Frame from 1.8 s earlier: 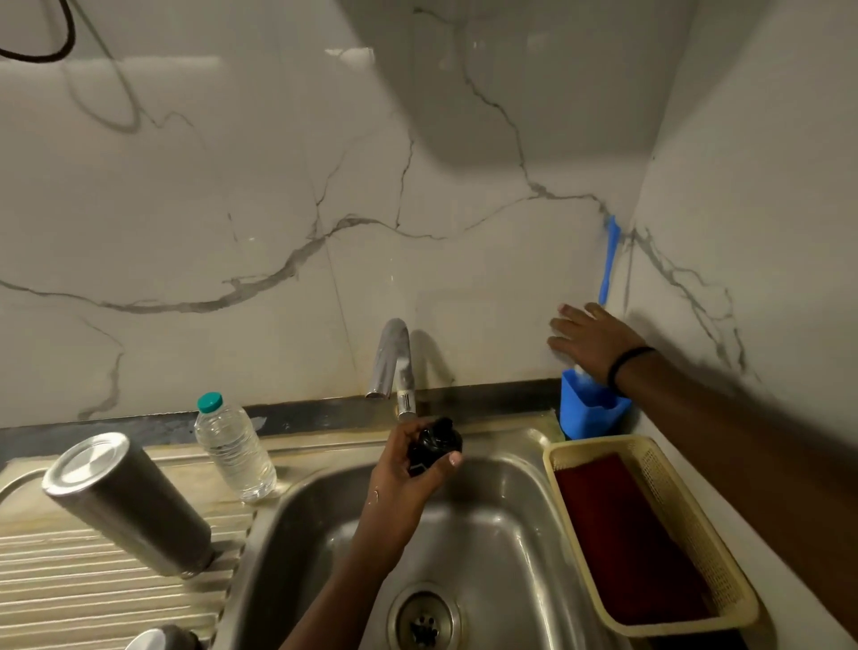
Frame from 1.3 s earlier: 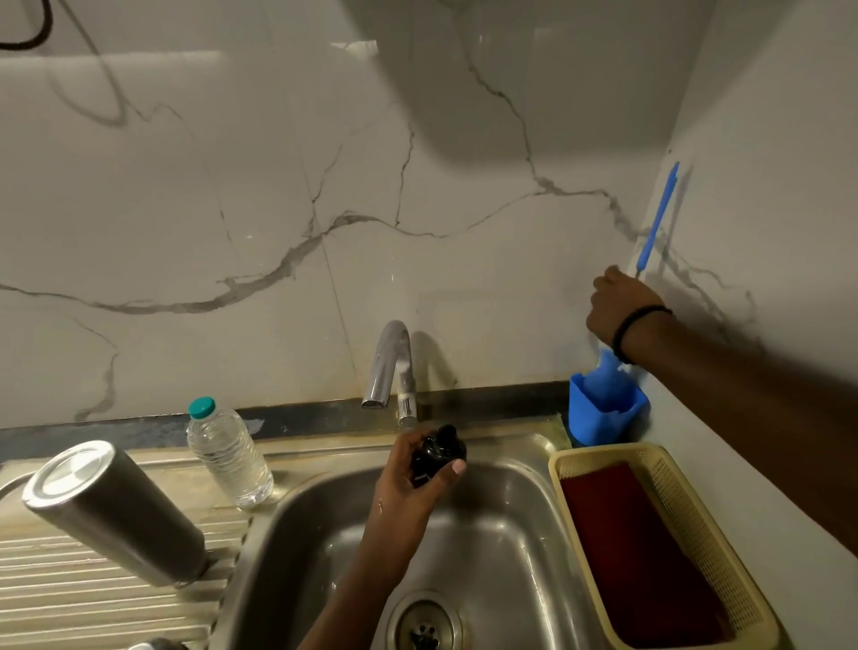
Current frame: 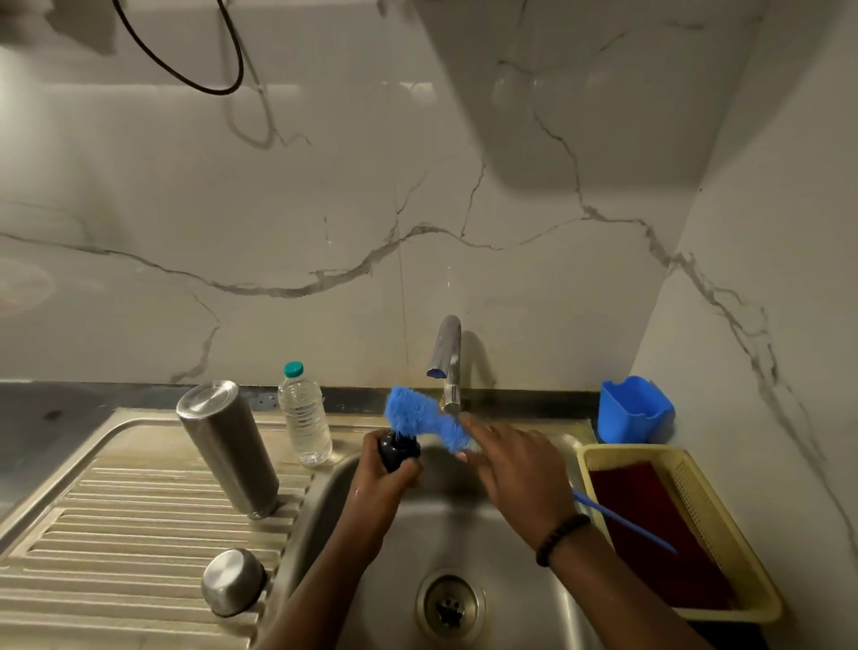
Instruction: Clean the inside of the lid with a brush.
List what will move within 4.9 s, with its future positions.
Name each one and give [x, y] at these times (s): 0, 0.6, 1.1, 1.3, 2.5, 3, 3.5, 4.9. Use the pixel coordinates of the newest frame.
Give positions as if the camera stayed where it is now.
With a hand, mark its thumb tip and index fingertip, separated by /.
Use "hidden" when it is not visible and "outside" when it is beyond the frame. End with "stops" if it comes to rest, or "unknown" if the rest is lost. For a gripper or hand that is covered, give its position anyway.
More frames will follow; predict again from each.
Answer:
black flask lid: [397, 450] [376, 454] [373, 449] [379, 448] [372, 452] [381, 449] [390, 449] [392, 444]
blue bottle brush: [499, 456] [462, 482] [461, 484] [462, 467] [465, 490] [470, 489] [470, 488] [476, 483]
left hand: [416, 464]/[407, 438] [402, 466]/[391, 438] [398, 455]/[389, 437] [396, 462]/[378, 435] [355, 440]/[375, 433] [360, 435]/[387, 435] [378, 424]/[403, 424] [383, 430]/[399, 430]
right hand: [463, 464]/[463, 420] [419, 466]/[426, 429] [427, 463]/[432, 431] [431, 448]/[441, 420] [435, 469]/[441, 440] [440, 469]/[448, 449] [439, 471]/[442, 445] [448, 465]/[455, 443]

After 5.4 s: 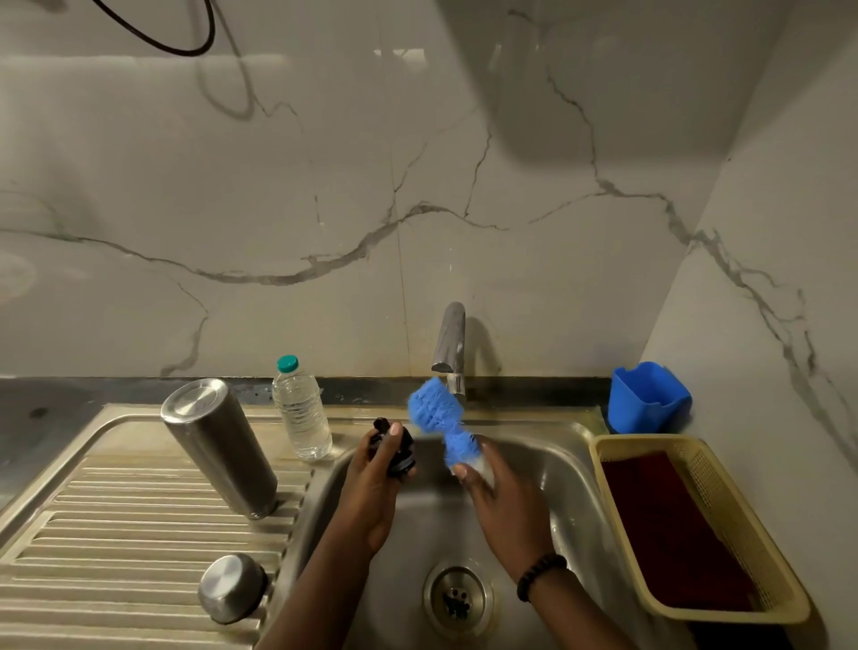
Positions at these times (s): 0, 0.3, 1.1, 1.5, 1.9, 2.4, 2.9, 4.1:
black flask lid: [394, 448] [397, 447] [396, 451] [397, 457] [411, 464] [426, 456] [400, 442] [388, 414]
blue bottle brush: [487, 482] [481, 487] [481, 488] [480, 484] [481, 483] [497, 467] [490, 483] [480, 489]
left hand: [398, 433]/[406, 426] [379, 427]/[404, 422] [412, 449]/[407, 423] [417, 476]/[408, 433] [425, 487]/[399, 426] [435, 469]/[418, 430] [383, 430]/[407, 422] [382, 418]/[380, 413]
right hand: [457, 466]/[461, 439] [449, 468]/[451, 445] [449, 468]/[455, 439] [449, 468]/[453, 435] [448, 463]/[455, 428] [468, 452]/[474, 423] [462, 465]/[471, 437] [450, 470]/[464, 439]

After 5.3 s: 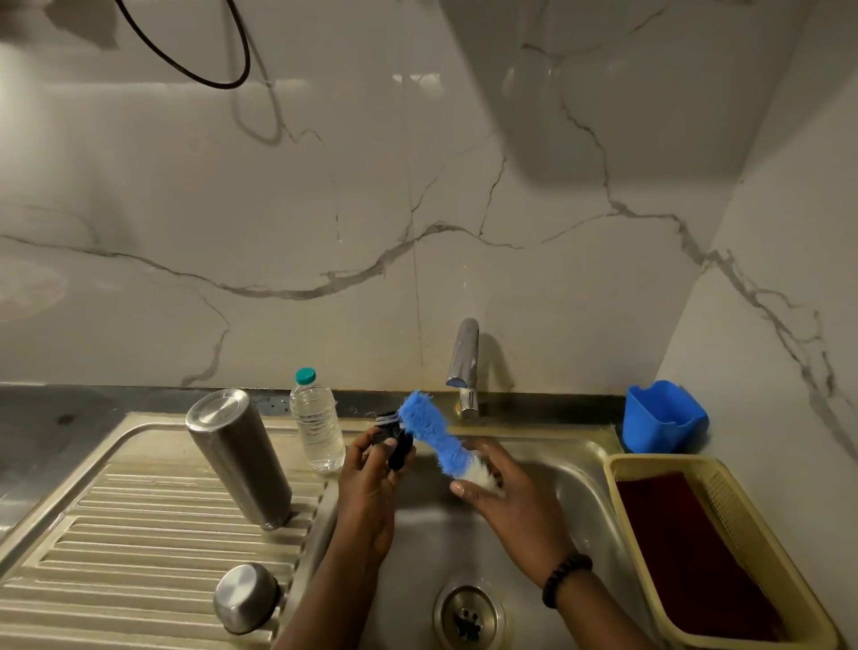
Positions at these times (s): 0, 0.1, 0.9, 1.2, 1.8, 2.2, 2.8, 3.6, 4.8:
black flask lid: [394, 440] [395, 440] [402, 434] [403, 434] [407, 424] [406, 442] [428, 470] [417, 465] [397, 446]
blue bottle brush: [489, 484] [492, 482] [502, 495] [503, 491] [510, 487] [507, 496] [526, 477] [520, 486] [493, 486]
left hand: [389, 446]/[384, 430] [391, 447]/[386, 430] [408, 450]/[394, 427] [413, 448]/[399, 425] [421, 434]/[416, 419] [404, 443]/[410, 432] [405, 427]/[436, 453] [398, 433]/[415, 441] [376, 421]/[398, 432]
right hand: [454, 483]/[461, 453] [456, 482]/[471, 444] [469, 466]/[468, 428] [461, 474]/[458, 436] [467, 474]/[466, 436] [468, 469]/[467, 430] [477, 457]/[468, 419] [468, 458]/[460, 424] [447, 482]/[446, 436]

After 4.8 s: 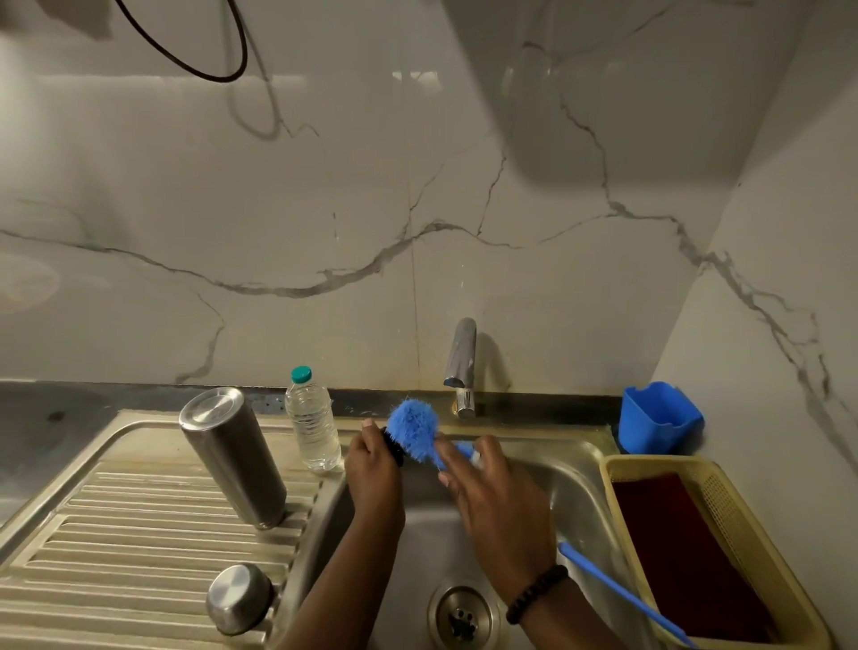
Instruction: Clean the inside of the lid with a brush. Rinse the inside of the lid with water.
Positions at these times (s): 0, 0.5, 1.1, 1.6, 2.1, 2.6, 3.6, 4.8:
black flask lid: [393, 446] [397, 453] [396, 455] [419, 432] [416, 448] [473, 454] [454, 465] [450, 454]
blue bottle brush: [489, 487] [493, 500] [490, 495] [513, 475] [513, 502] [692, 389] [696, 402] [696, 402]
left hand: [372, 421]/[394, 432] [377, 427]/[395, 441] [381, 428]/[408, 430] [394, 414]/[414, 418] [396, 421]/[427, 432] [479, 429]/[465, 440] [459, 452]/[455, 446] [425, 418]/[456, 437]
right hand: [443, 482]/[443, 436] [442, 516]/[440, 462] [442, 498]/[444, 451] [482, 448]/[490, 416] [469, 475]/[474, 436] [638, 379]/[632, 353] [540, 381]/[535, 386] [442, 427]/[442, 425]

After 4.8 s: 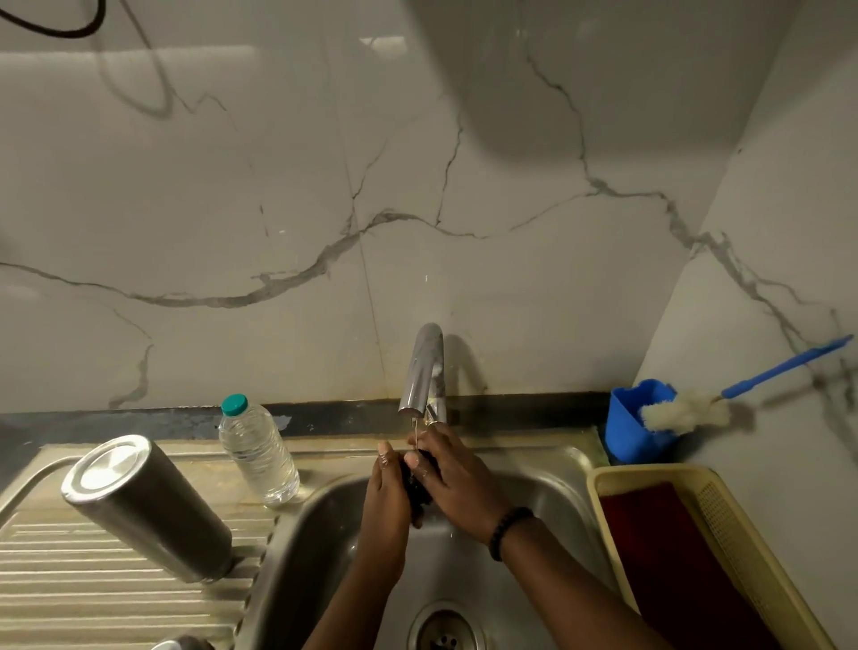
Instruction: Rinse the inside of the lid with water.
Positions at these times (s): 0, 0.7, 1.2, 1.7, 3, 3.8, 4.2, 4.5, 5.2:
black flask lid: [417, 484] [403, 457] [419, 478] [425, 463] [427, 495] [425, 482] [418, 491] [432, 471] [438, 456]
left hand: [386, 444]/[425, 460] [395, 447]/[406, 455] [401, 456]/[430, 459] [412, 464]/[431, 455] [408, 490]/[416, 493] [394, 476]/[422, 478] [408, 473]/[434, 482] [406, 478]/[425, 483] [396, 480]/[429, 483]
right hand: [407, 454]/[407, 449] [406, 440]/[406, 437] [442, 430]/[433, 454] [428, 450]/[425, 437] [415, 489]/[413, 473] [413, 476]/[427, 446] [406, 489]/[412, 458] [416, 467]/[422, 446] [422, 473]/[433, 436]

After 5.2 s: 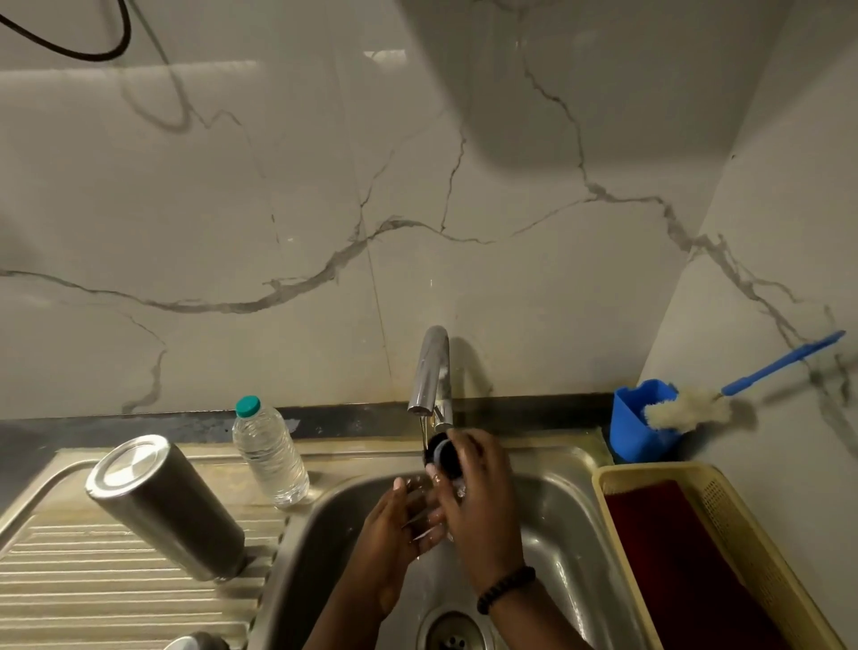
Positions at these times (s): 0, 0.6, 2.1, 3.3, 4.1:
black flask lid: [445, 456] [431, 489] [434, 512] [429, 489] [443, 526]
left hand: [404, 480]/[436, 483] [410, 480]/[434, 475] [449, 533]/[446, 480] [391, 488]/[398, 484] [386, 587]/[396, 545]
right hand: [430, 472]/[439, 436] [422, 483]/[424, 464] [438, 402]/[433, 399] [397, 493]/[415, 470] [433, 546]/[429, 525]

